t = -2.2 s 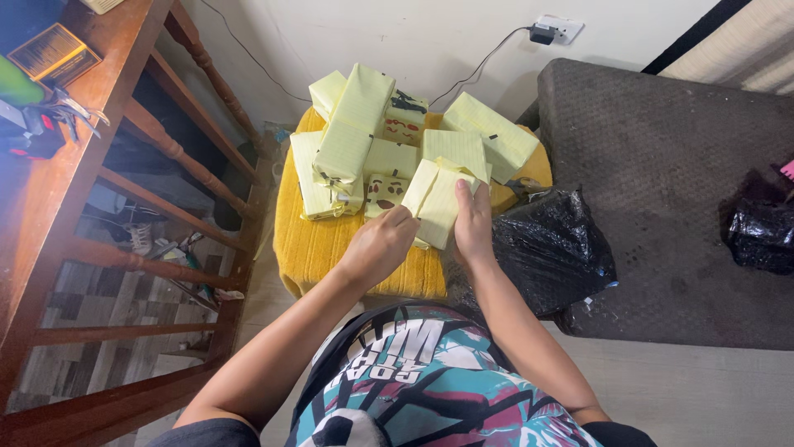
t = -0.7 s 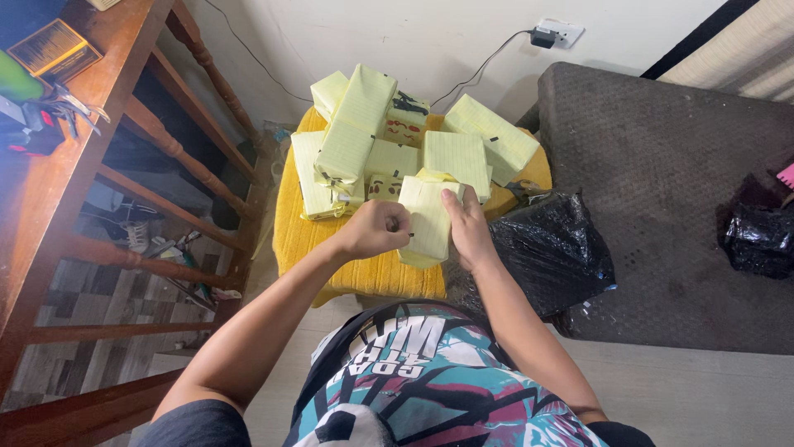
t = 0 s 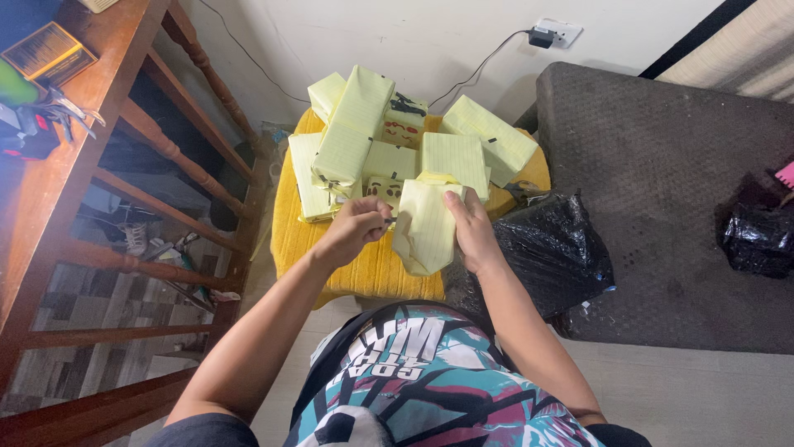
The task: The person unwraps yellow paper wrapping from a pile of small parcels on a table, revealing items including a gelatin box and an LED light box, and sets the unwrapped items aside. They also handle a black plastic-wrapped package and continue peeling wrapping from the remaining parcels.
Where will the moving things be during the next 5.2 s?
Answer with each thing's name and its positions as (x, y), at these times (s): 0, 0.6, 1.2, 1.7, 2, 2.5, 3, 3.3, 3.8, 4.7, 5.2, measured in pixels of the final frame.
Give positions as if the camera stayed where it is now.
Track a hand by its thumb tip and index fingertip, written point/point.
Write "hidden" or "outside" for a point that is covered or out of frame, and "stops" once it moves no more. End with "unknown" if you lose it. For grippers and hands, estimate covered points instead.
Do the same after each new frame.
small parcel's yellow wrapping paper: (426, 225) (424, 222) (402, 227) (405, 227) (414, 231) (417, 237) (412, 234) (408, 236) (404, 240) (401, 232) (409, 240)
thin crinkled black tape strip: (390, 220) (348, 225) (328, 249) (316, 264) (319, 253) (331, 238) (324, 235) (318, 232) stops
left hand: (384, 222)/(386, 221) (342, 230)/(347, 217) (302, 260)/(310, 260) (315, 253)/(317, 252) (313, 256)/(318, 244) (323, 238)/(317, 234) (338, 240)/(332, 250) (388, 223)/(402, 225) (395, 246)/(393, 222) (387, 240)/(389, 226) (388, 243)/(394, 234)
right hand: (450, 193)/(443, 185) (445, 191)/(439, 183) (419, 196)/(411, 190) (425, 196)/(417, 189) (438, 202)/(432, 195) (442, 208)/(437, 198) (438, 204)/(430, 194) (438, 197)/(420, 195) (426, 201)/(422, 194) (435, 201)/(444, 191) (458, 178)/(453, 179)

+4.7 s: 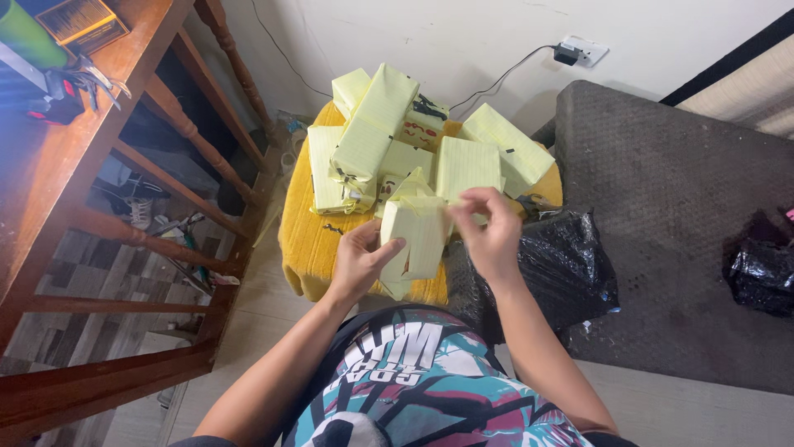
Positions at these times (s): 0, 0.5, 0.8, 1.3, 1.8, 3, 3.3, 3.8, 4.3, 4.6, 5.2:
small parcel's yellow wrapping paper: (414, 236) (422, 244) (407, 227) (405, 216) (427, 219) (421, 220) (411, 218) (370, 204) (321, 206) (280, 210) (358, 263)
pink Jell-O box: hidden (424, 234) (405, 232) (410, 217) (391, 208) (375, 213) (370, 217) (358, 211) (312, 211) (267, 218) (338, 239)
left hand: (401, 243)/(403, 229) (400, 245)/(407, 237) (391, 231)/(392, 223) (381, 226)/(381, 219) (357, 211)/(371, 200) (338, 210)/(362, 199) (327, 213)/(348, 197) (331, 226)/(325, 200) (283, 220)/(281, 203) (234, 227)/(237, 215) (307, 211)/(318, 199)
right hand: (452, 209)/(461, 199) (477, 188)/(472, 189) (472, 188)/(479, 179) (452, 216)/(459, 203) (473, 214)/(480, 209) (473, 212)/(480, 204) (463, 211)/(470, 207) (426, 219)/(426, 209) (409, 229)/(408, 211) (403, 231)/(404, 227) (363, 217)/(364, 204)

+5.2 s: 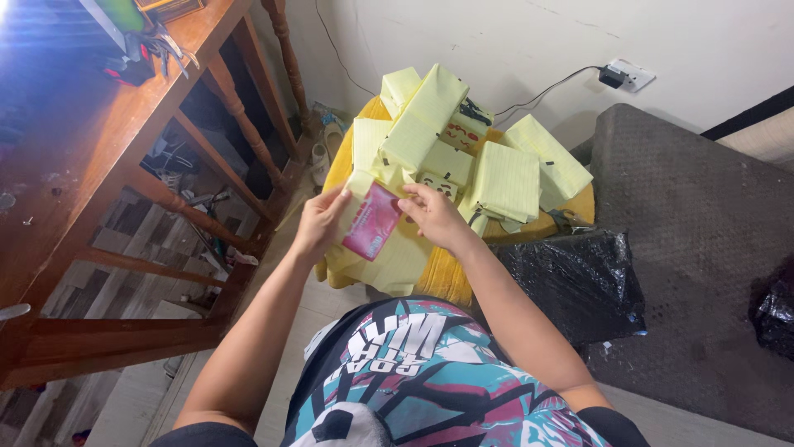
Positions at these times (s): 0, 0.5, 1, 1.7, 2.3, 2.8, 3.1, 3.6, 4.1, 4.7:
small parcel's yellow wrapping paper: (390, 248) (397, 251) (335, 231) (369, 243) (372, 222) (386, 214) (395, 233) (406, 235) stops
pink Jell-O box: (373, 222) (394, 222) (456, 213) (455, 207) (447, 222) (453, 223) (463, 222) (555, 231) (684, 238) (631, 213)
left hand: (348, 190)/(358, 181) (365, 190)/(377, 188) (288, 213)/(293, 205) (352, 250)/(347, 245) (343, 224)/(357, 216) (399, 238)/(379, 196) (405, 264)/(406, 224) (414, 261)/(407, 238) (474, 257)/(463, 249) (478, 270)/(468, 269)
right hand: (402, 203)/(402, 192) (425, 213)/(423, 204) (470, 223)/(481, 211) (488, 227)/(484, 220) (476, 242)/(472, 233) (479, 243)/(477, 234) (484, 244)/(491, 231) (573, 267)/(569, 258) (688, 267)/(691, 262) (642, 228)/(644, 225)

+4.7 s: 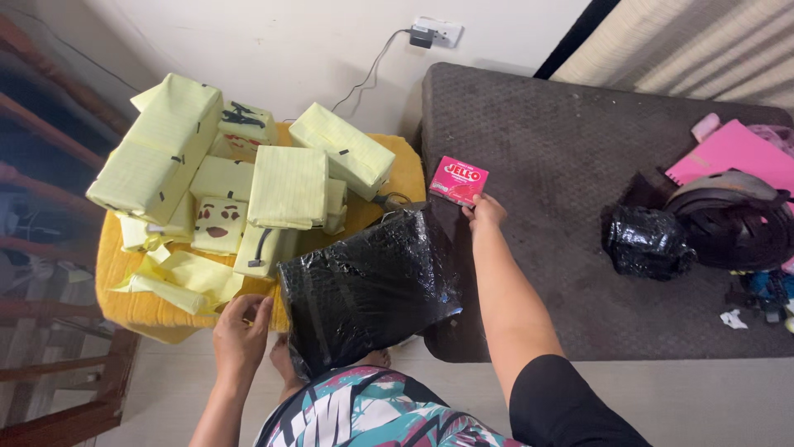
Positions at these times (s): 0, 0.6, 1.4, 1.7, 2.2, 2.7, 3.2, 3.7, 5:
pink Jell-O box: (458, 183) (449, 176) (421, 184) stops
wide flat yellow-wrapped parcel: (289, 186) (289, 186) (298, 173) (292, 180) (285, 209) (272, 209) (208, 234) (176, 248) (144, 292)
long yellow-wrapped parcel: (158, 147) (158, 147) (158, 147) (158, 148) (92, 123) (112, 172) (74, 182) stops
left hand: (269, 301)/(264, 302) (244, 288)/(252, 287) (170, 300)/(179, 290) (172, 231)/(91, 195) (118, 189)/(46, 162) (159, 232)/(82, 210) (130, 238)/(62, 212) (163, 267)/(159, 242) (169, 279)/(167, 259)
right hand: (475, 193)/(479, 189) (455, 200)/(465, 193) (336, 188)/(340, 186) (330, 210)/(337, 201) (326, 236)/(340, 220) (317, 234)/(330, 219) (259, 257)/(268, 238) (236, 278)/(244, 257) (196, 286)/(207, 247)

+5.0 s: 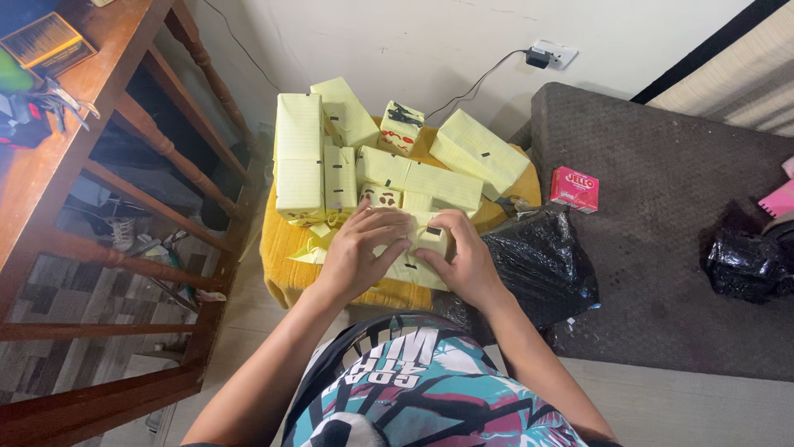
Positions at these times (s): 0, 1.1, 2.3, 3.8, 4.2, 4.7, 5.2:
short black tape piece: (433, 230) hidden hidden hidden hidden hidden (402, 222)
left hand: (406, 244)/(411, 226) (408, 242)/(416, 233) (404, 242)/(410, 236) (402, 240)/(397, 234) (400, 241)/(397, 230) (396, 242)/(394, 232) (389, 238)/(388, 230)
right hand: (417, 254)/(433, 220) (411, 252)/(420, 218) (405, 263)/(408, 227) (410, 260)/(404, 214) (414, 259)/(405, 218) (413, 259)/(407, 221) (413, 262)/(414, 223)

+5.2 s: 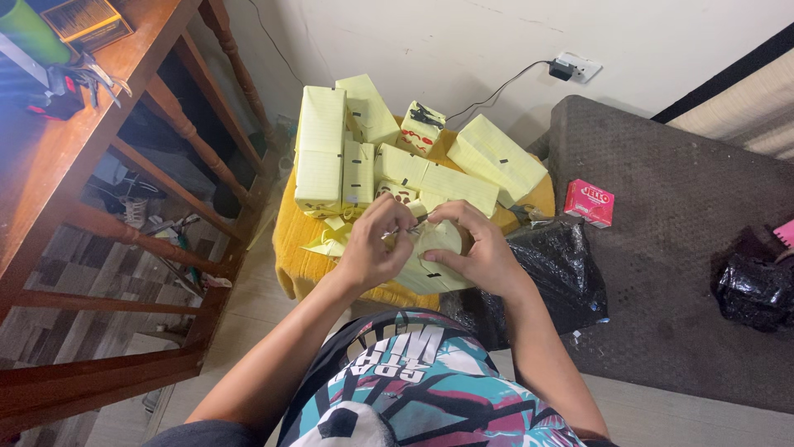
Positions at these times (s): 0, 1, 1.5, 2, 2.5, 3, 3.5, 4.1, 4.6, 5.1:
small parcel's yellow wrapping paper: (333, 240) (333, 240) (333, 240) (339, 301) (374, 304) (322, 249) (353, 254) (337, 250) stops
wide flat yellow-wrapped parcel: (432, 256) (416, 248) (428, 243) (434, 242) (426, 236) (447, 223) (447, 218) (443, 233) stops
short black tape piece: (419, 220) hidden hidden (305, 240) stops
left hand: (404, 235)/(404, 226) (301, 236)/(297, 242) (307, 242)/(292, 236) (291, 240)/(280, 246) (355, 322)/(349, 325) (282, 255)/(298, 251) (304, 263)/(324, 277) (425, 253)/(432, 236) (434, 250)/(443, 233) (425, 256)/(434, 244)
right hand: (426, 260)/(430, 222) (428, 242)/(427, 219) (466, 224)/(463, 204) (472, 223)/(471, 205) (463, 218)/(462, 199) (489, 209)/(487, 190) (489, 206)/(488, 188) (471, 206)/(472, 195) (469, 196)/(467, 188) (467, 194)/(465, 187)

